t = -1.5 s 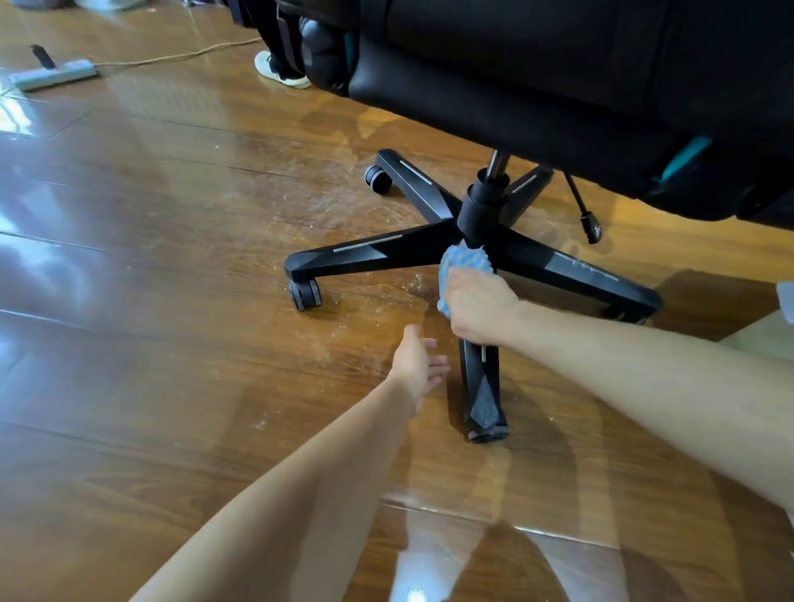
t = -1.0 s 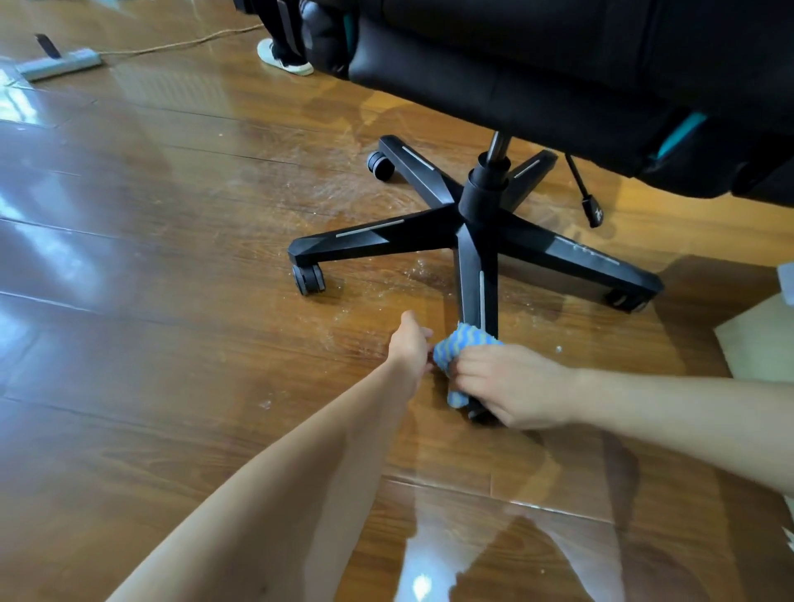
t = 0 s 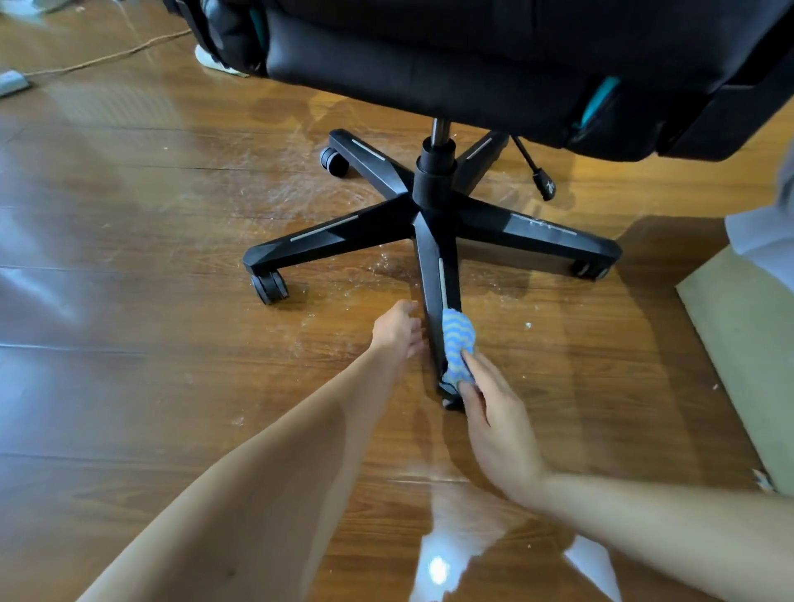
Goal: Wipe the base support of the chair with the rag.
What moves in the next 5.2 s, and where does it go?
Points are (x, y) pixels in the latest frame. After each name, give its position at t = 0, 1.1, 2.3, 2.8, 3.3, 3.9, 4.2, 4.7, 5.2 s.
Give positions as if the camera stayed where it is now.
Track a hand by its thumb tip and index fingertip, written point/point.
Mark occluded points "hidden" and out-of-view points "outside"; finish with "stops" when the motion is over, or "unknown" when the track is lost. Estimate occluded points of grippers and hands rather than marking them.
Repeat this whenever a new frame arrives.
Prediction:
blue and white zigzag rag: (458, 344) (442, 254) (446, 309) (418, 255) (391, 205) (382, 226) (387, 246) (376, 227) (380, 221)
black wheeled office chair: (443, 106) (438, 99) (406, 106) (387, 103) (368, 100) stops
left hand: (410, 307)/(417, 310) (401, 290)/(393, 274) (345, 322)/(324, 257) unknown
right hand: (466, 384)/(461, 351) (445, 269)/(449, 252) (439, 284)/(436, 294) unknown

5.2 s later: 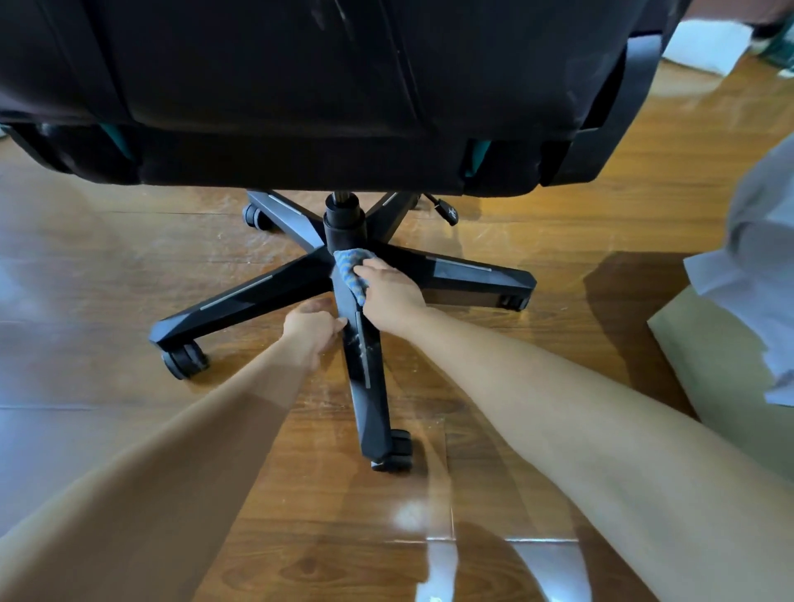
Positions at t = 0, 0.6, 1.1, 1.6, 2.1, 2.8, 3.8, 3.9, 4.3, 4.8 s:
blue and white zigzag rag: (352, 269) (356, 279) (359, 308) (367, 358) (368, 384) (358, 347) (337, 271) (336, 280) (333, 284) (340, 319)
left hand: (338, 323)/(332, 304) (342, 320)/(336, 311) (342, 321)/(338, 325) (342, 324)/(342, 340) (336, 353)/(348, 355) (281, 338)/(343, 363) (283, 341)/(327, 356) (276, 339)/(318, 354) (275, 346)/(317, 360) (285, 345)/(321, 361)
right hand: (372, 294)/(357, 271) (377, 304)/(362, 278) (389, 331)/(365, 308) (402, 399)/(372, 365) (410, 430)/(366, 410) (391, 383)/(350, 368) (328, 302)/(323, 291) (326, 319)/(323, 310) (330, 326)/(332, 320) (341, 367)/(349, 366)

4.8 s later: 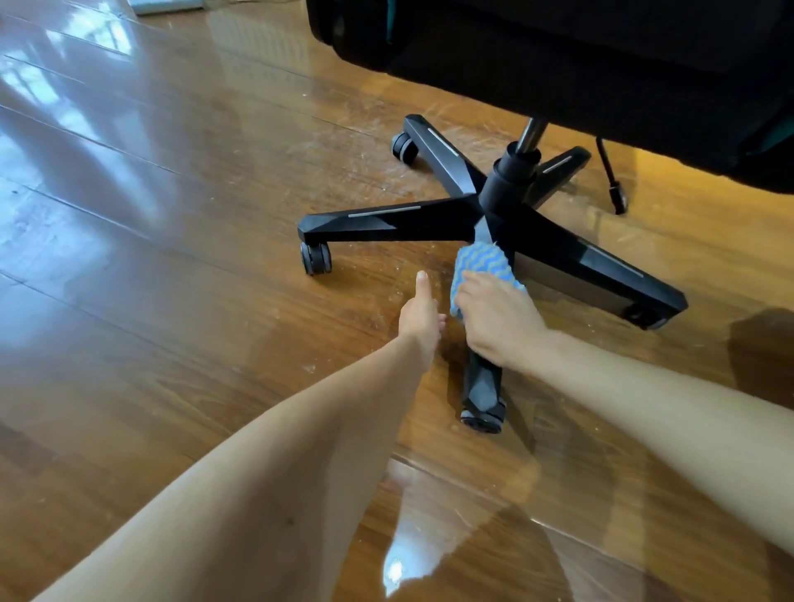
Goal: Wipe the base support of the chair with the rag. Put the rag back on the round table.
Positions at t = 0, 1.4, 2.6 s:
blue and white zigzag rag: (484, 269) (496, 372) (158, 292)
left hand: (420, 275)/(439, 304) (473, 282)/(470, 279) (125, 169)/(209, 260)
right hand: (472, 315)/(472, 318) (484, 408)/(502, 367) (124, 215)/(150, 255)

